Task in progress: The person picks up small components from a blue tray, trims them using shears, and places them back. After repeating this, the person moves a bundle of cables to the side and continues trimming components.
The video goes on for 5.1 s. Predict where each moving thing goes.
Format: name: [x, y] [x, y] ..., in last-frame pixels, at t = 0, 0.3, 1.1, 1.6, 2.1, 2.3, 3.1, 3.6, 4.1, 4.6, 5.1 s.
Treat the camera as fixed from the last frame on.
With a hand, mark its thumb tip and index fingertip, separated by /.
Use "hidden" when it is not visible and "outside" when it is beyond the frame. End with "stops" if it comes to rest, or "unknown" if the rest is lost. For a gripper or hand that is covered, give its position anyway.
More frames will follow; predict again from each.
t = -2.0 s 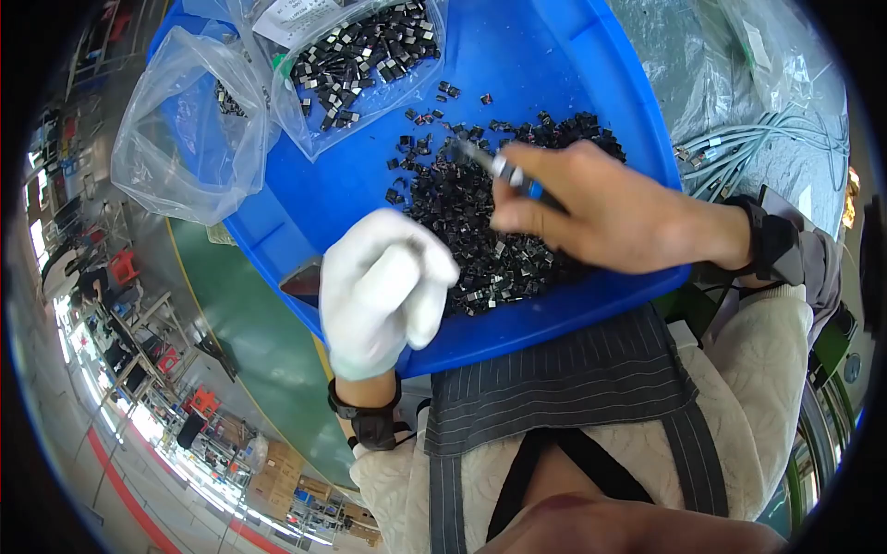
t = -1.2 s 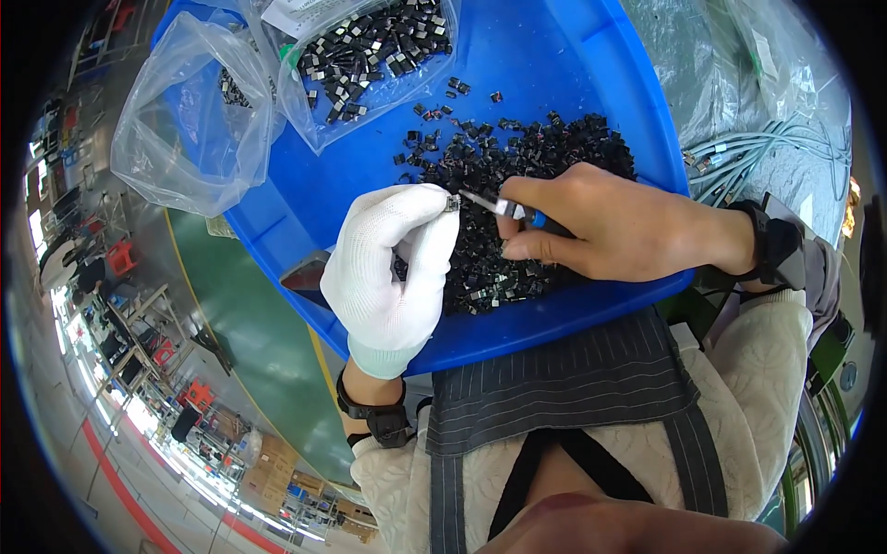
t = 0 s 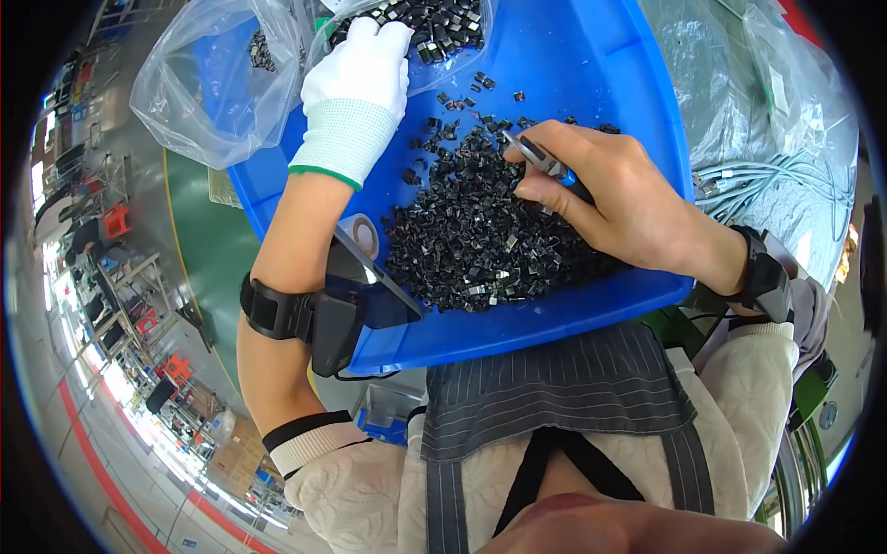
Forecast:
blue-handled cutting shears: [546, 162] [558, 159] [566, 159] [571, 160] [567, 173] [558, 185] [522, 194] [517, 200] [523, 207] stops
small black and silver connector: hidden hidden hidden hidden hidden hidden [468, 179] [470, 180] [472, 190] [474, 193] [470, 199]
left hand: [399, 57]/[396, 43] [440, 93]/[435, 85] [540, 139]/[527, 81] [527, 169]/[515, 115] [524, 183]/[525, 132] [503, 184]/[509, 135] [449, 192]/[438, 163] [457, 190]/[446, 158] [468, 209]/[465, 183] [477, 213]/[469, 192] [468, 201]/[483, 156]

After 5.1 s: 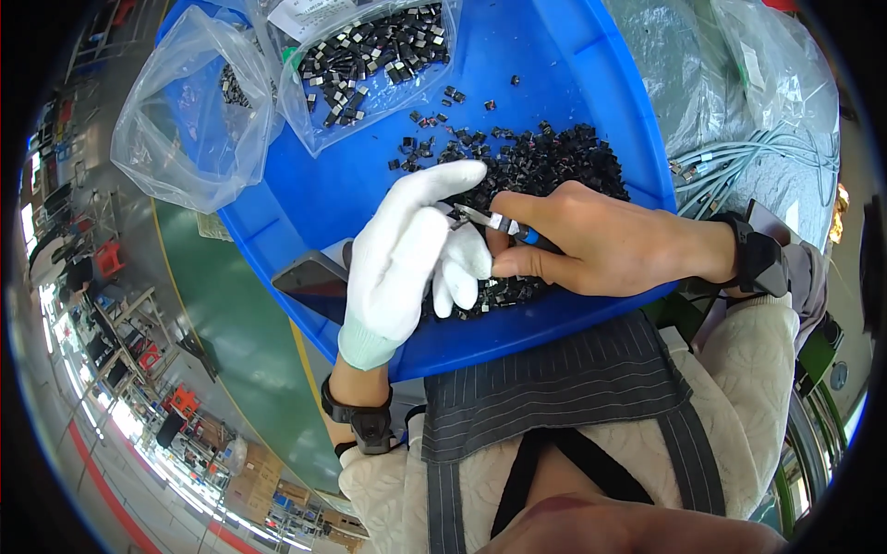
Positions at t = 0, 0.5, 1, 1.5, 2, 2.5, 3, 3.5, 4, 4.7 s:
blue-handled cutting shears: [504, 224] [505, 203] [503, 206] [500, 209] [497, 209] [496, 212] [493, 216] [491, 222] [480, 230] [457, 249]
small black and silver connector: [456, 217] [443, 209] [445, 220] [448, 224] [446, 223] [434, 224] [433, 231] [434, 237] [429, 244] [397, 258]
left hand: [454, 220]/[465, 174] [451, 224]/[440, 168] [447, 235]/[438, 182] [449, 237]/[443, 187] [444, 233]/[440, 182] [429, 236]/[426, 187] [433, 244]/[426, 194] [434, 248]/[428, 203] [430, 254]/[427, 213] [391, 269]/[397, 223]
right hand: [498, 263]/[507, 240] [508, 235]/[506, 199] [546, 210]/[508, 170] [547, 205]/[510, 169] [531, 198]/[516, 179] [547, 203]/[508, 175] [542, 201]/[513, 174] [532, 207]/[512, 178] [526, 211]/[510, 185] [500, 246]/[496, 231]

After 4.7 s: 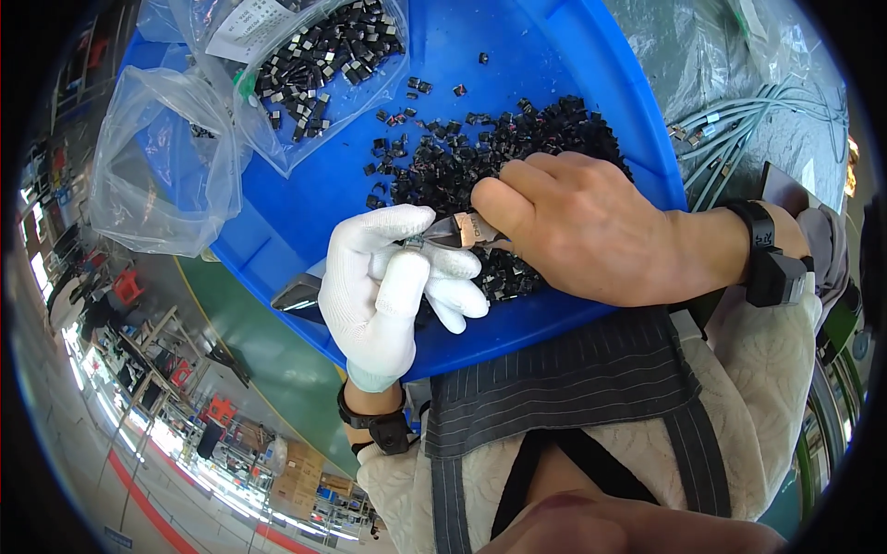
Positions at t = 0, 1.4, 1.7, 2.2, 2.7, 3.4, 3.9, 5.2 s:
left hand: [406, 256]/[408, 209] [416, 257]/[409, 214] [411, 256]/[407, 213] [404, 252]/[409, 208] [396, 268]/[399, 216] [399, 261]/[402, 212] [402, 250]/[407, 212] [380, 245]/[412, 209]
right hand: [515, 221]/[510, 206] [514, 213]/[501, 191] [504, 257]/[508, 228] [514, 217]/[504, 195] [524, 204]/[516, 186] unknown

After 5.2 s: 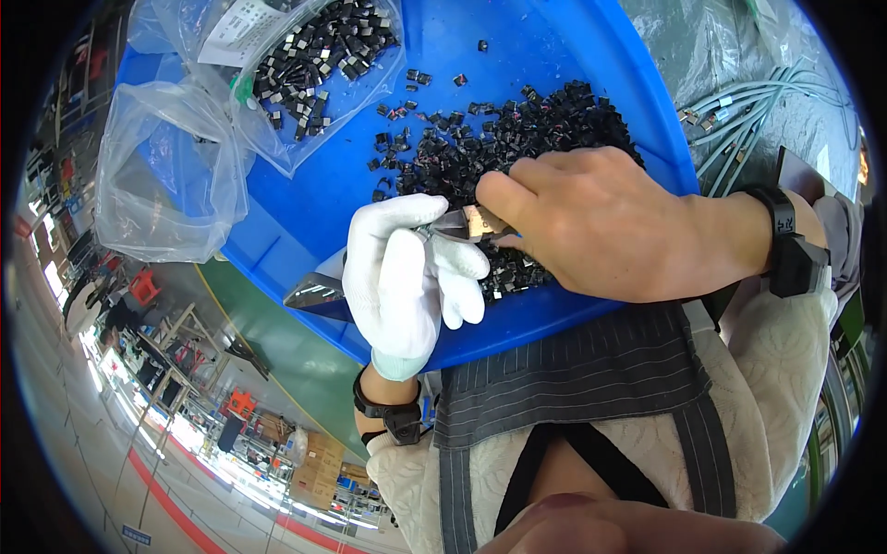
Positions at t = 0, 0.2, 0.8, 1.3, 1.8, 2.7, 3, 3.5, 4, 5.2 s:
blue-handled cutting shears: [482, 222] [487, 213] [483, 216] [466, 222] [448, 225] [471, 217] [471, 216] [465, 221] [470, 233] [472, 211]
small black and silver connector: [421, 231] [430, 231] [433, 234] [420, 239] [404, 239] [419, 230] [420, 232] [422, 233] [416, 241] [424, 227]
left hand: [393, 236]/[424, 199] [400, 230]/[435, 196] [407, 234]/[430, 194] [405, 243]/[417, 201] [388, 245]/[404, 206] [390, 231]/[421, 197] [392, 232]/[424, 199] [403, 231]/[426, 206] [389, 241]/[420, 210] [406, 225]/[427, 189]
right hand: [517, 239]/[509, 205] [536, 195]/[513, 171] [544, 188]/[525, 167] [531, 198]/[514, 177] [516, 196]/[498, 170] [529, 188]/[511, 168] [528, 181]/[513, 161] [527, 194]/[507, 167] [519, 236]/[504, 205] [531, 187]/[515, 164]

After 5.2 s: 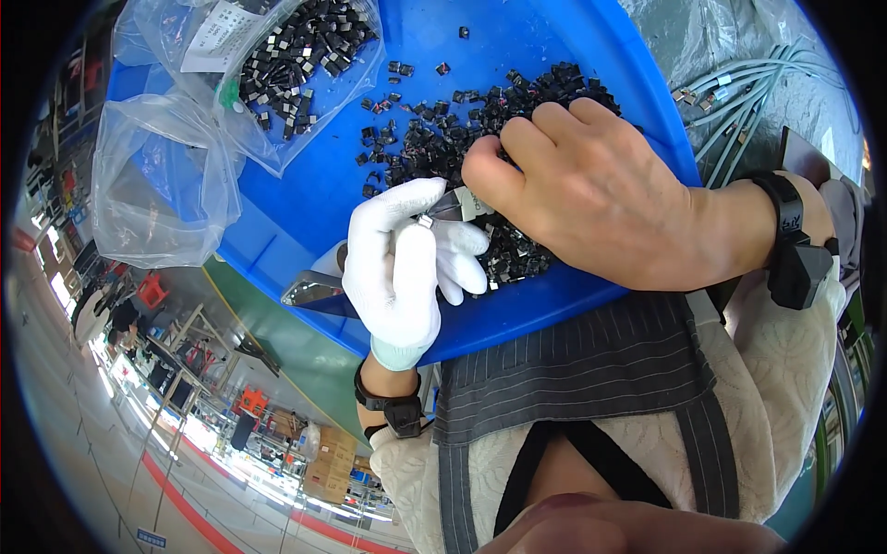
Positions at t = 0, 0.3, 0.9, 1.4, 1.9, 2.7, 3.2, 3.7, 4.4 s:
blue-handled cutting shears: [473, 202] [472, 208] [479, 194] [495, 186] [493, 190] [471, 203] [469, 198] [486, 194] [476, 201]
small black and silver connector: [424, 220] [427, 219] [433, 216] [435, 213] [442, 215] [424, 224] [417, 216] [434, 215] [435, 217]
left hand: [406, 219]/[426, 182] [407, 213]/[437, 189] [413, 213]/[449, 188] [423, 225]/[425, 174] [431, 225]/[436, 177] [413, 227]/[424, 185] [400, 220]/[420, 175] [422, 224]/[426, 177] [431, 223]/[434, 187]
right hand: [532, 176]/[514, 154] [532, 180]/[510, 156] [538, 168]/[510, 141] [546, 172]/[527, 153] [548, 164]/[532, 149] [530, 176]/[512, 156] [526, 178]/[508, 159] [540, 168]/[525, 151] [537, 170]/[523, 154]

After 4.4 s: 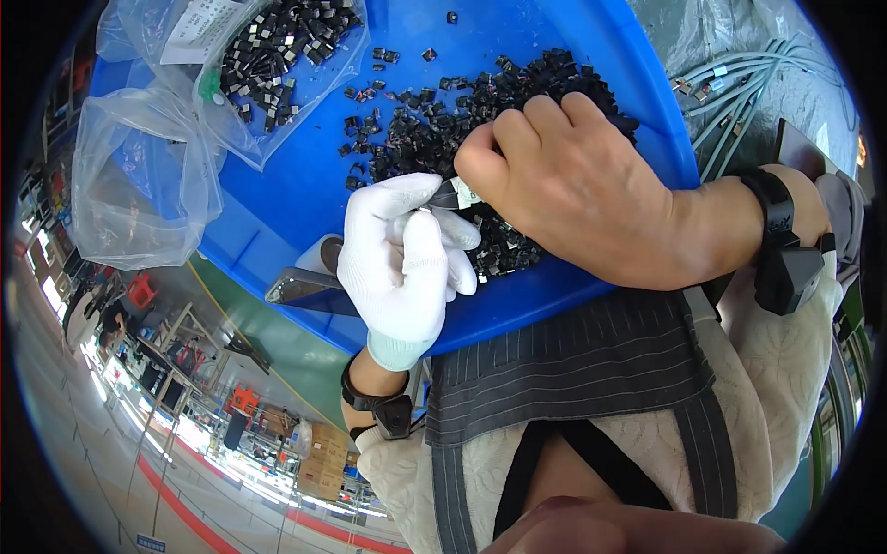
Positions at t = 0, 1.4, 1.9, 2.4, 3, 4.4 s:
blue-handled cutting shears: [466, 193] [498, 175] [495, 177] [488, 185] [480, 197] [639, 98]
small black and silver connector: [424, 209] [436, 193] [441, 200] [439, 207] [429, 217] [494, 127]
left hand: [420, 215]/[423, 179] [426, 207]/[418, 163] [432, 212]/[424, 166] [437, 216]/[426, 174] [431, 223]/[418, 181] [464, 125]/[492, 96]
right hand: [527, 162]/[513, 146] [550, 145]/[534, 127] [546, 145]/[534, 131] [542, 148]/[531, 136] [529, 177]/[521, 161] [630, 149]/[591, 72]

